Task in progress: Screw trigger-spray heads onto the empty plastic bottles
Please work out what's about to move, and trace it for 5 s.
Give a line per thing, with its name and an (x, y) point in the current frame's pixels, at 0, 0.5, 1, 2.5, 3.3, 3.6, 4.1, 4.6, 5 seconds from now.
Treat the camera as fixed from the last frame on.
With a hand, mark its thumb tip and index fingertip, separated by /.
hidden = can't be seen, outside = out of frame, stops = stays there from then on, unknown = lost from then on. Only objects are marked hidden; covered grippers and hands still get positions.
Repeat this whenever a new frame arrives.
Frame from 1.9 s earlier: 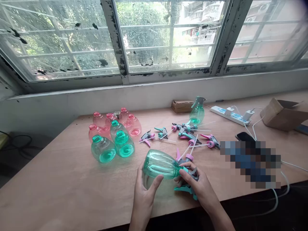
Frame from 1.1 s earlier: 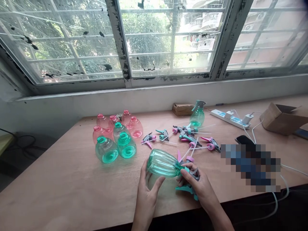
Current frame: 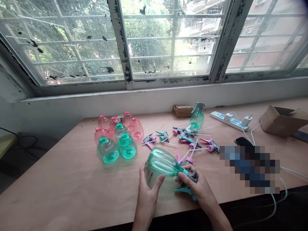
green plastic bottle: (163, 162) (163, 163) (161, 167) (157, 172) (159, 169) (161, 168) (160, 167) (161, 165) (161, 165)
left hand: (161, 173)/(149, 159) (162, 174)/(149, 160) (156, 171)/(150, 163) (146, 169)/(143, 158) (157, 173)/(146, 158) stops
right hand: (179, 172)/(181, 171) (180, 172)/(181, 175) (178, 177)/(179, 176) (183, 170)/(175, 168) (177, 178)/(177, 171) (178, 174)/(179, 170) stops

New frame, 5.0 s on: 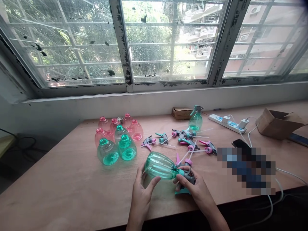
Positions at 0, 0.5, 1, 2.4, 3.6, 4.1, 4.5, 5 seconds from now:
green plastic bottle: (161, 166) (160, 168) (160, 167) (158, 172) (170, 171) (212, 134) (213, 128) (207, 124)
gray and teal spray head: (187, 180) (187, 181) (187, 182) (187, 185) (207, 176) (244, 131) (219, 117) (211, 110)
left hand: (158, 175)/(149, 161) (155, 172)/(148, 166) (154, 172)/(146, 164) (149, 168)/(142, 161) (156, 173)/(162, 164) (163, 176)/(165, 170) stops
right hand: (178, 175)/(178, 172) (178, 175)/(177, 173) (177, 177)/(178, 174) (188, 167)/(179, 163) (181, 180)/(175, 169) (221, 134)/(220, 133) (212, 124)/(216, 121) (200, 128)/(210, 124)

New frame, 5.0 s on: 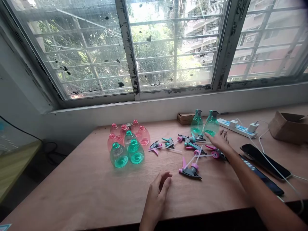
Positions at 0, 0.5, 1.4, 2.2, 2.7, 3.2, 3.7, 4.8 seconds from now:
pink plastic bottle: (114, 142) (114, 142) (114, 142) (112, 180) (149, 171) (160, 178) (160, 179) (166, 182)
gray and pink spray head: (191, 172) (190, 170) (188, 173) (205, 178) (216, 168) (226, 171) (226, 172) (199, 175)
left hand: (171, 177)/(173, 173) (171, 178)/(172, 173) (104, 143)/(95, 141) (129, 185)/(114, 176) (135, 173)/(142, 169) (144, 173)/(150, 169) (144, 173)/(151, 167) (149, 175)/(152, 168)
right hand: (206, 132)/(217, 128) (185, 172)/(189, 160) (186, 176)/(189, 164) (213, 182)/(206, 168) (224, 166)/(213, 163) (227, 168)/(220, 165) (225, 170)/(223, 167) (186, 182)/(189, 175)

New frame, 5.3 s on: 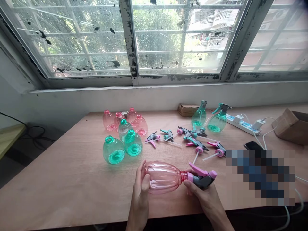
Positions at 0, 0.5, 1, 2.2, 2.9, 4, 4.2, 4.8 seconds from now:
pink plastic bottle: (163, 177) (167, 178) (166, 177) (166, 173) stops
left hand: (146, 171)/(145, 160) (163, 183)/(151, 161) (165, 185)/(151, 160) stops
right hand: (184, 179)/(186, 171) (189, 172)/(188, 176) (186, 173)/(186, 176) (187, 172)/(186, 174) stops

